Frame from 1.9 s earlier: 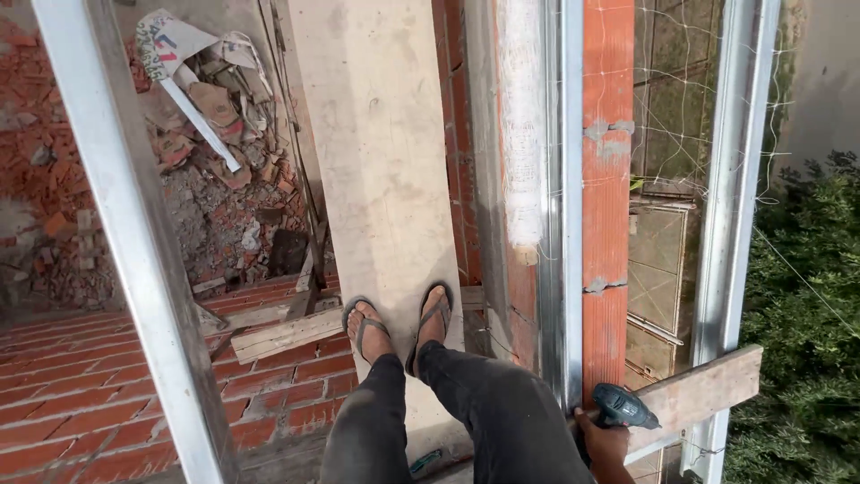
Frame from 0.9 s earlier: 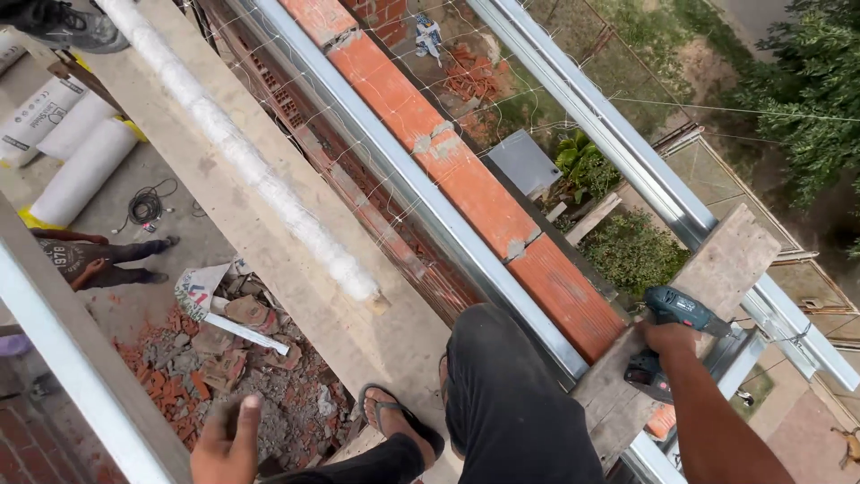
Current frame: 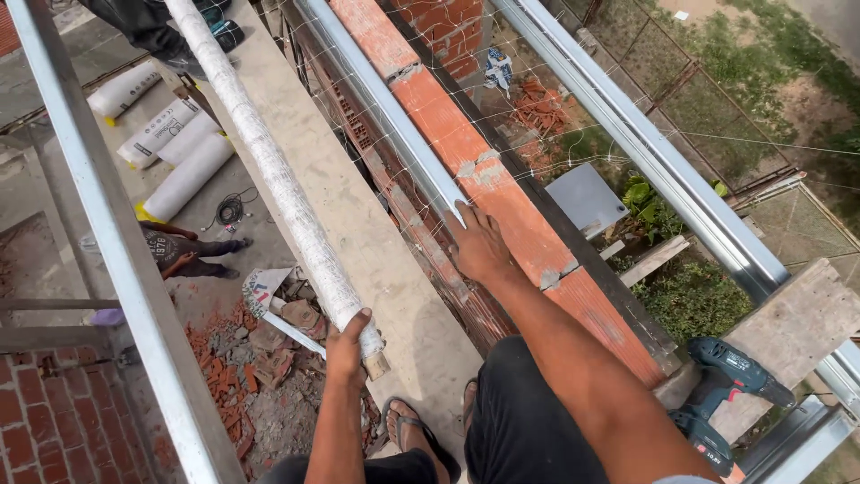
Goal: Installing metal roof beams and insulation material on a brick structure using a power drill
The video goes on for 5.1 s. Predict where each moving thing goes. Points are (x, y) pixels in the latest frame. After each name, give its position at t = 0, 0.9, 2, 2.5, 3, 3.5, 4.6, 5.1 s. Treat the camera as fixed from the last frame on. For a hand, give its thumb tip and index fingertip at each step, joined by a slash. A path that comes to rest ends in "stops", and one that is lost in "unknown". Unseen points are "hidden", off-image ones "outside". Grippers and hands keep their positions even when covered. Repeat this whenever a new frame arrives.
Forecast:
long roll of white plastic netting: (273, 175) (278, 162) (324, 157) (294, 141) (252, 176) (209, 182) (179, 203) (213, 233)
left hand: (361, 320)/(352, 325) (344, 320)/(347, 323) (387, 326)/(353, 336) (389, 321)/(375, 315) (408, 318)/(399, 310) (352, 295)/(339, 288) (333, 262)/(341, 276) (329, 266)/(341, 269)
right hand: (455, 251)/(449, 219) (461, 216)/(460, 227) (477, 211)/(476, 217) (480, 217)/(490, 216) (350, 289)/(379, 284) (310, 279)/(343, 249) (347, 308)/(376, 300) (338, 298)/(362, 299)

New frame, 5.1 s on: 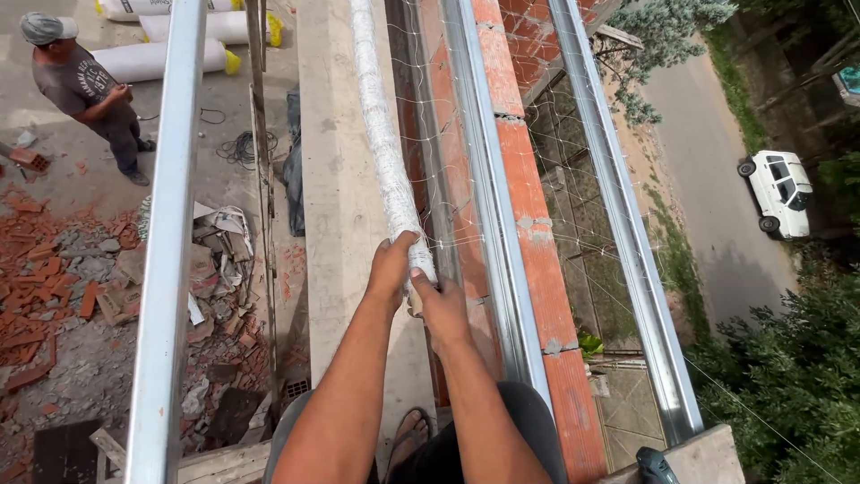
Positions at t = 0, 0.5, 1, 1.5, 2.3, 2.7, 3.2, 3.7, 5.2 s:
long roll of white plastic netting: (384, 145) (381, 159) (370, 175) (359, 188) (344, 147) (306, 156) (296, 158) (251, 121) (213, 60)
left hand: (424, 234)/(415, 242) (424, 232)/(408, 245) (399, 225)/(388, 229) (372, 211)/(375, 219) (366, 210)/(329, 212) (321, 180)/(326, 190) (305, 178)/(302, 179) (300, 191)/(275, 191) (172, 341)/(146, 359)
right hand: (412, 267)/(418, 279) (403, 273)/(408, 280) (422, 231)/(416, 240) (457, 271)/(448, 275) (328, 282)/(349, 286) (307, 277)/(335, 277) (316, 257)/(309, 275) (288, 271)/(287, 268) (201, 268)/(199, 277)

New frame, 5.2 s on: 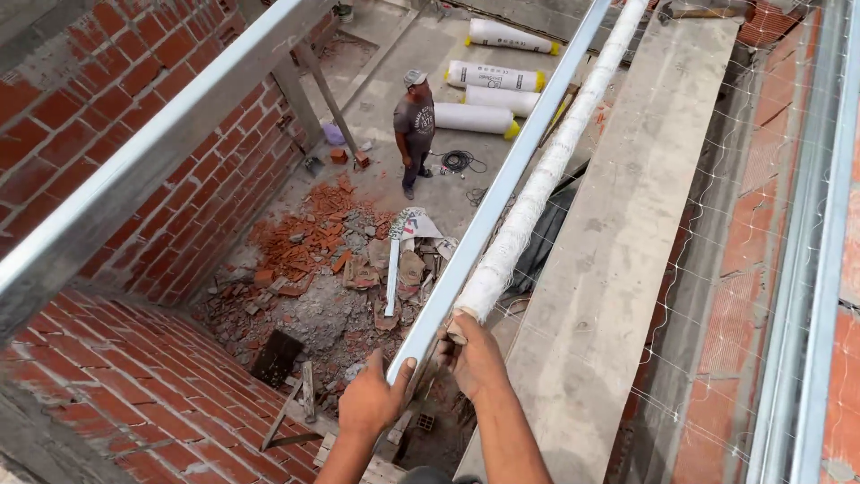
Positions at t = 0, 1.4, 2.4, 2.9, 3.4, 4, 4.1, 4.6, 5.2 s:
long roll of white plastic netting: (554, 164) (558, 120) (516, 223) (523, 183) (488, 173) (475, 153) (459, 164) (442, 130) (387, 106)
left hand: (410, 359)/(384, 357) (435, 313)/(418, 300) (409, 345)/(396, 348) (491, 276)/(458, 243) (455, 258)/(439, 263) (436, 256)/(432, 261) (417, 254)/(422, 259) (404, 263)/(371, 259) (343, 232)/(315, 232)
right hand: (456, 314)/(450, 320) (473, 266)/(518, 283) (426, 330)/(442, 345) (421, 332)/(436, 339) (470, 208)/(474, 188) (456, 194)/(464, 171) (452, 177)/(476, 157) (406, 150)/(459, 147) (358, 134)/(385, 157)

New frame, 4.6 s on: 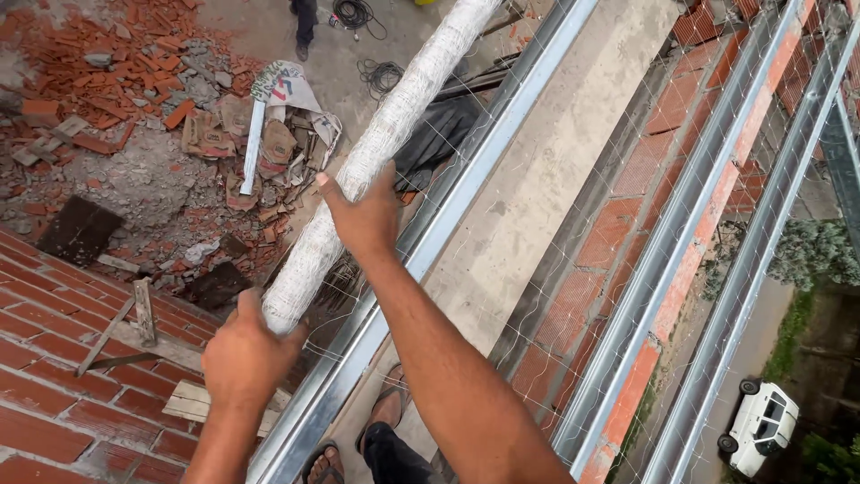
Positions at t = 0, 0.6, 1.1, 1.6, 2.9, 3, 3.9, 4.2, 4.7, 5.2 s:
long roll of white plastic netting: (380, 145) (308, 110) (256, 88) (185, 65) outside outside outside outside outside outside
left hand: (308, 325)/(259, 308) (223, 303)/(169, 283) (150, 290)/(95, 238) (58, 227)/(56, 219) outside outside outside outside outside outside
right hand: (327, 176)/(397, 165) (254, 154)/(292, 173) (165, 104)/(229, 115) (175, 108)/(200, 131) (124, 102)/(60, 41) (111, 105)/(49, 36) outside outside outside outside

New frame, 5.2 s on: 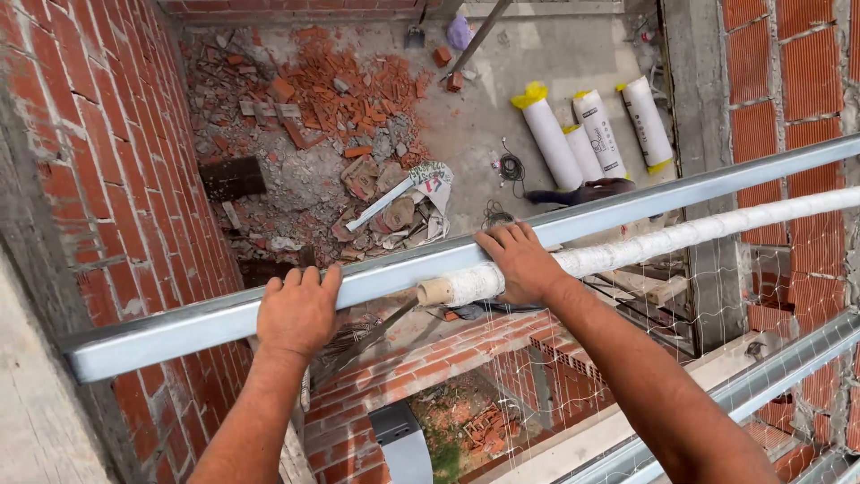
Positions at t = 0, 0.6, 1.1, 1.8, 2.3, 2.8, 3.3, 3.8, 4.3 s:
long roll of white plastic netting: (645, 245) (628, 253) (707, 237) (680, 270) (629, 257) (596, 237) (578, 220) (578, 215) (613, 205)
left hand: (343, 315)/(332, 272) (455, 229)/(430, 252) (460, 306)/(464, 269) (470, 287)/(451, 252) (464, 279)/(457, 243) (464, 249)/(432, 231) (456, 223)/(423, 216) (456, 226)/(425, 235) (449, 231)/(416, 244)
right hand: (496, 302)/(475, 238) (488, 298)/(471, 239) (481, 289)/(468, 234) (511, 282)/(539, 242) (516, 239)/(533, 242) (549, 216)/(548, 213) unknown

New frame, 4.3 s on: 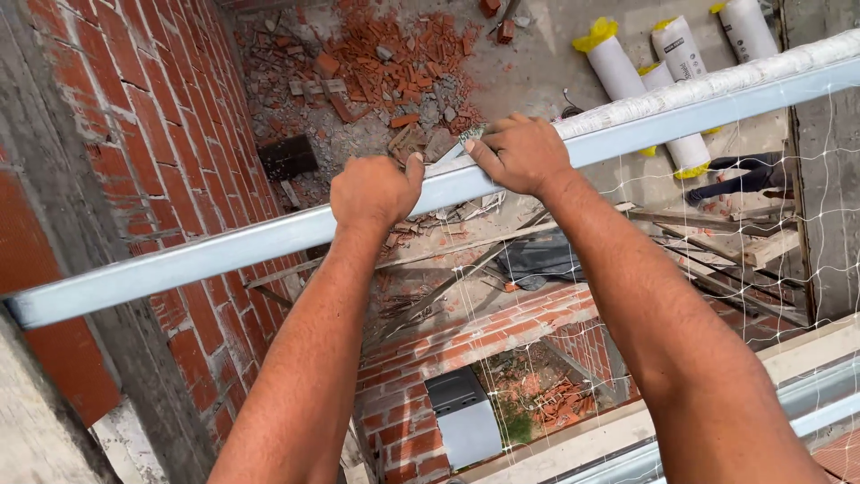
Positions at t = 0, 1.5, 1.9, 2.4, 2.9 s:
long roll of white plastic netting: (638, 105) (705, 89) (688, 89) (656, 99) (643, 114)
left hand: (417, 160)/(390, 181) (399, 190)/(379, 197) (397, 192)/(367, 195) (396, 173)/(358, 181) (400, 163)/(371, 188)
right hand: (467, 145)/(481, 158) (470, 155)/(477, 153) (470, 155)/(469, 139) (476, 151)/(481, 133) (478, 149)/(493, 164)

